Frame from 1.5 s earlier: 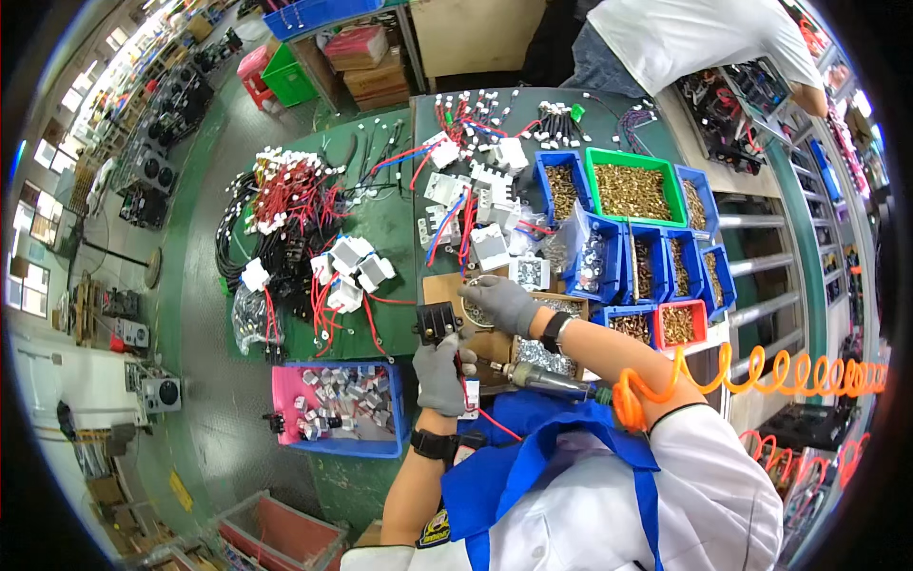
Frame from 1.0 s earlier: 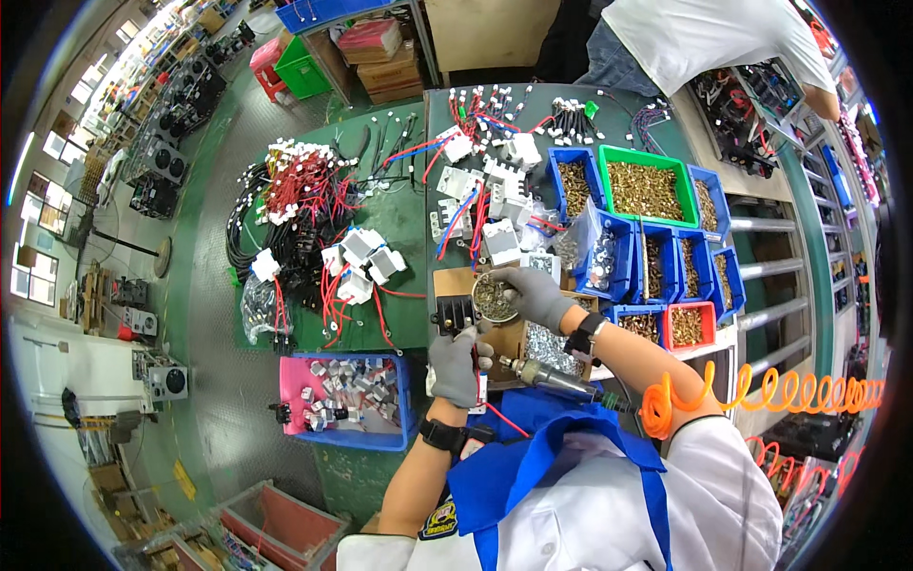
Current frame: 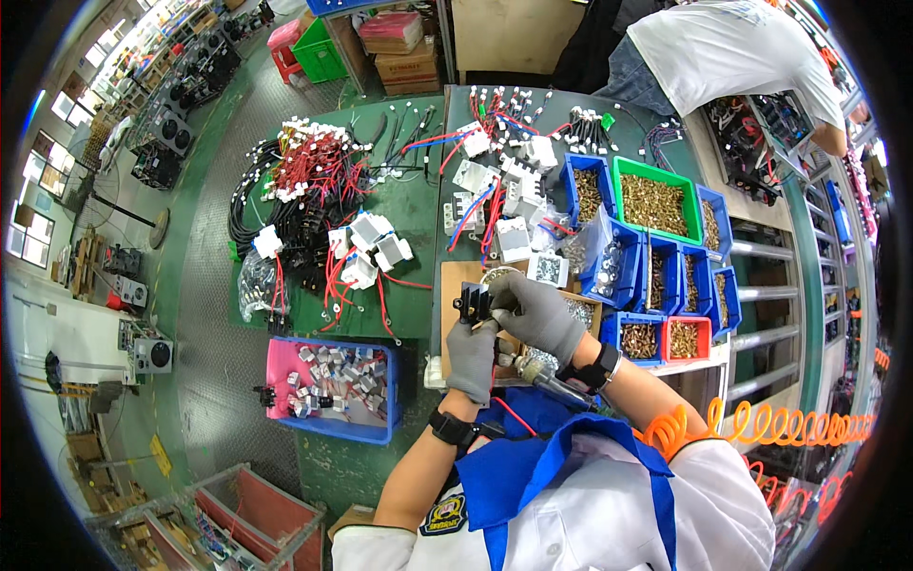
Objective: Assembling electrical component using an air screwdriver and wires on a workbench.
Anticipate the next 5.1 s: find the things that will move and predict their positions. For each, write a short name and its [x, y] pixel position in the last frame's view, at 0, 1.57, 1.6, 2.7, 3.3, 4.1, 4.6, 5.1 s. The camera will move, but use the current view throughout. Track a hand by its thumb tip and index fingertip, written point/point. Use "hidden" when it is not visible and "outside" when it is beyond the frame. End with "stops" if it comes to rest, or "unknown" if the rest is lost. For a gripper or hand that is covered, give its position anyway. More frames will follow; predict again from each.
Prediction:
black terminal block: [474, 303] [490, 299] [491, 299] [499, 302] [500, 301] [500, 299] stops
left hand: [496, 321]/[498, 318] [504, 322]/[508, 315] [506, 322]/[510, 315] [518, 323]/[519, 316] [516, 321]/[517, 312] [520, 322]/[521, 314] [517, 319]/[518, 310] [514, 315]/[518, 310]
right hand: [501, 312]/[496, 296] [555, 315]/[551, 303] [551, 312]/[549, 298] [524, 314]/[516, 289] [526, 317]/[519, 287] [526, 320]/[509, 294] [525, 312]/[516, 283] [522, 307]/[515, 285]

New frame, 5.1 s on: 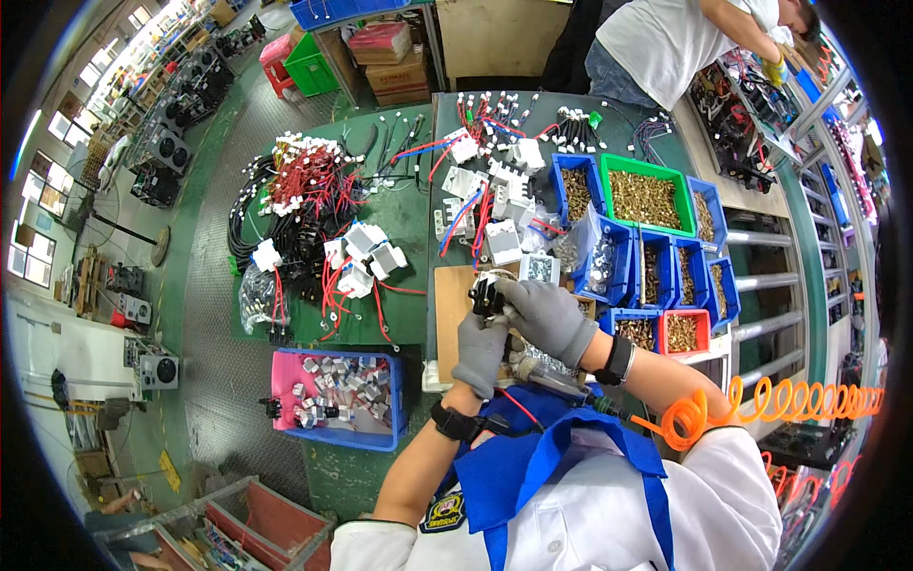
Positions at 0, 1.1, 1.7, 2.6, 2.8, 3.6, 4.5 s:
black terminal block: [486, 297] [489, 303] [477, 308] [464, 326] [464, 328] [489, 310] [495, 306]
left hand: [505, 316]/[510, 311] [502, 322]/[506, 320] [487, 327]/[496, 325] [477, 347]/[485, 344] [476, 350]/[483, 344] [508, 328]/[512, 324] [508, 329]/[509, 325]
right hand: [512, 308]/[503, 286] [513, 323]/[494, 307] [560, 340]/[539, 331] [505, 278]/[491, 269] [498, 284]/[492, 275] [516, 324]/[503, 295] [512, 329]/[502, 314]

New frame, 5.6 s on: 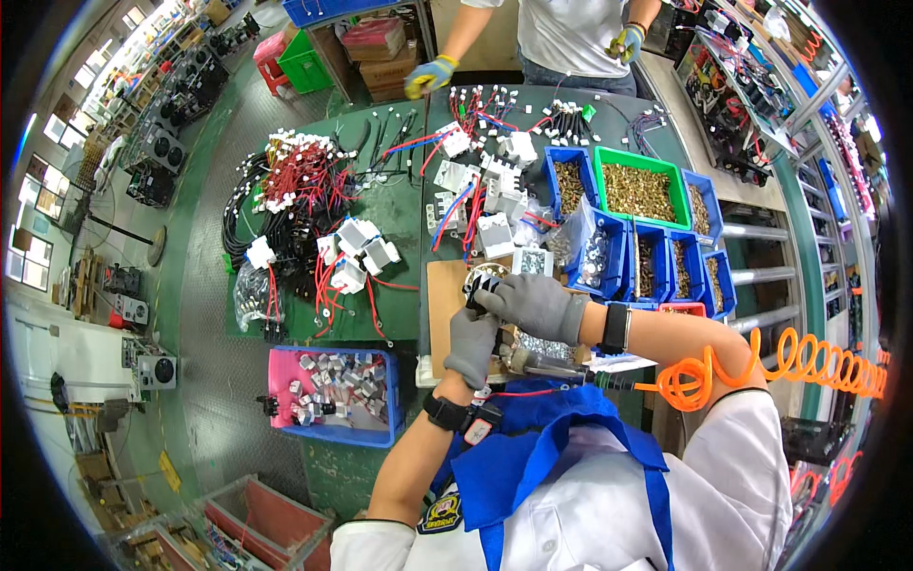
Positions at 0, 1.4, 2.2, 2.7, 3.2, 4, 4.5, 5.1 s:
black terminal block: [482, 290] [427, 313] [430, 300] [463, 296] [467, 282] [485, 304] stops
air screwdriver: [551, 368] [523, 329] [576, 289] [716, 314] [701, 426] [671, 303] [593, 302] [578, 305]
white circuit breaker with red wires: hidden [459, 390] [458, 390] [478, 390] hidden hidden hidden hidden
left hand: [499, 309]/[503, 312] [439, 329]/[448, 326] [442, 319]/[451, 315] [474, 321]/[476, 327] [467, 298]/[463, 310] [495, 325]/[503, 323] stops
right hand: [505, 312]/[491, 298] [503, 342]/[491, 331] [612, 253]/[586, 263] [721, 288]/[715, 298] [703, 415]/[700, 430] [637, 297]/[668, 257] [559, 301]/[573, 268] [546, 300]/[546, 289]

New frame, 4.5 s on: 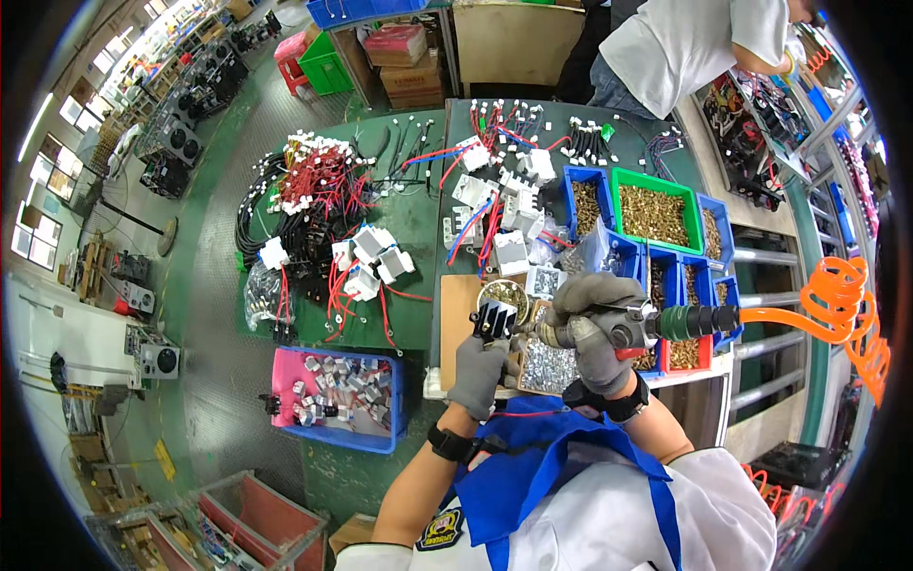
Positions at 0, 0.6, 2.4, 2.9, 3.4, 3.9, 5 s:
black terminal block: [494, 320] [497, 318] [470, 287] [474, 300] [476, 306] [474, 309] [421, 290]
air screwdriver: [606, 327] [590, 329] [551, 384] stops
white circuit breaker with red wires: hidden hidden [465, 407] [465, 407] [465, 407] hidden [472, 389]
left hand: [505, 346]/[509, 343] [505, 345]/[510, 337] [480, 366]/[467, 338] [457, 364]/[461, 350] [454, 345]/[457, 337] [458, 338]/[452, 335] [438, 312]/[436, 298]
right hand: [574, 325]/[590, 294] [560, 322]/[561, 312] [476, 298]/[472, 280] [484, 308]/[478, 293] [486, 312]/[475, 296] [480, 321]/[471, 302] [466, 329]/[472, 278]

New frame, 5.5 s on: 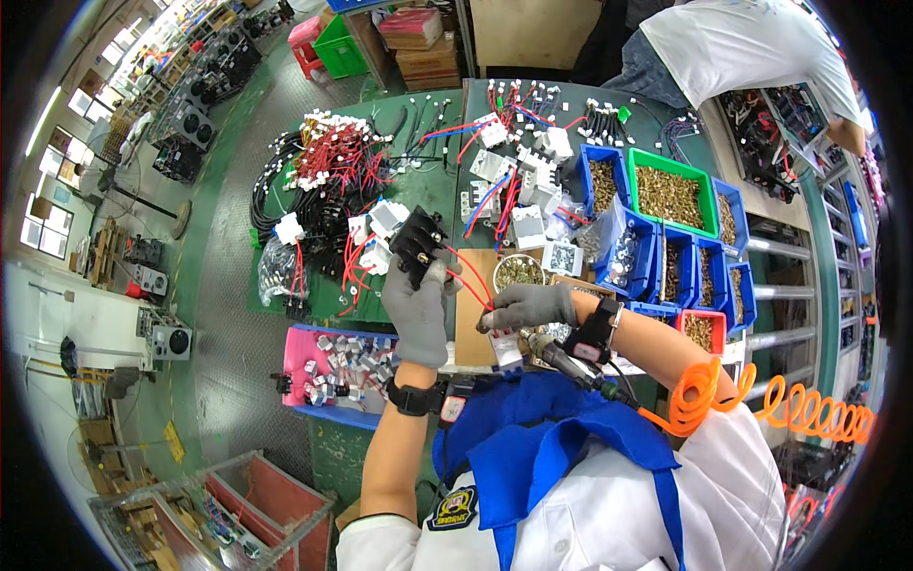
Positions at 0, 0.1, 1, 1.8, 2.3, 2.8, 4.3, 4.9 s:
black terminal block: [418, 244] [411, 237] [425, 233] [492, 267] [473, 281] [470, 286] [497, 281] [473, 281]
white circuit breaker with red wires: [506, 350] [511, 357] [500, 362] [487, 358] stops
left hand: [440, 264]/[432, 245] [434, 257]/[427, 238] [438, 259]/[438, 242] [486, 292]/[495, 272] [464, 306]/[471, 293] [463, 311]/[470, 296] [501, 304]/[505, 297] [469, 304]/[475, 294]
right hand: [483, 324]/[488, 331] [484, 321]/[487, 336] [488, 349]/[495, 347] [511, 276]/[505, 264] [528, 286]/[514, 276] [508, 287]/[498, 283] [505, 297]/[492, 285] [531, 284]/[517, 274]

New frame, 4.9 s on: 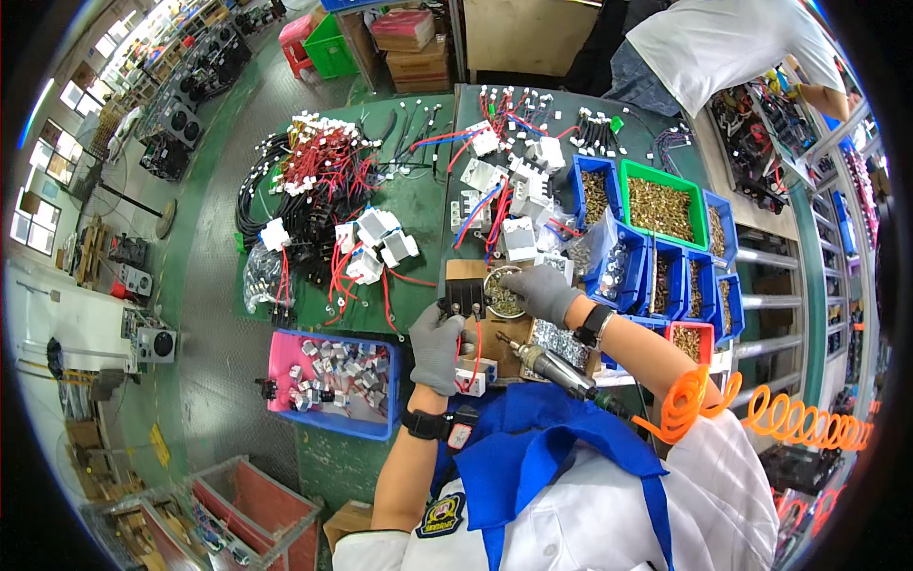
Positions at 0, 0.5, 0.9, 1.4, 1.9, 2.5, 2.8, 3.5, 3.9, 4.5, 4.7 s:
black terminal block: [464, 295] [466, 299] [476, 299] [480, 300] [477, 307] [480, 311] [483, 308] [484, 307] [498, 306] [465, 327] [463, 327]
left hand: [459, 318]/[466, 308] [462, 321]/[466, 310] [471, 320]/[474, 311] [474, 321]/[478, 310] [485, 320]/[487, 312] [489, 320]/[494, 315] [491, 319]/[495, 317] [492, 317]/[495, 314] [489, 323]/[494, 317] [456, 346]/[462, 340] [456, 346]/[462, 340]
right hand: [521, 296]/[507, 287] [514, 293]/[498, 281] [524, 275]/[519, 264] [525, 266]/[519, 254] [490, 310]/[482, 283] [492, 317]/[482, 298] [491, 303]/[481, 283] [499, 300]/[484, 280] [519, 268]/[506, 252] [510, 297]/[490, 284] [512, 300]/[484, 288]

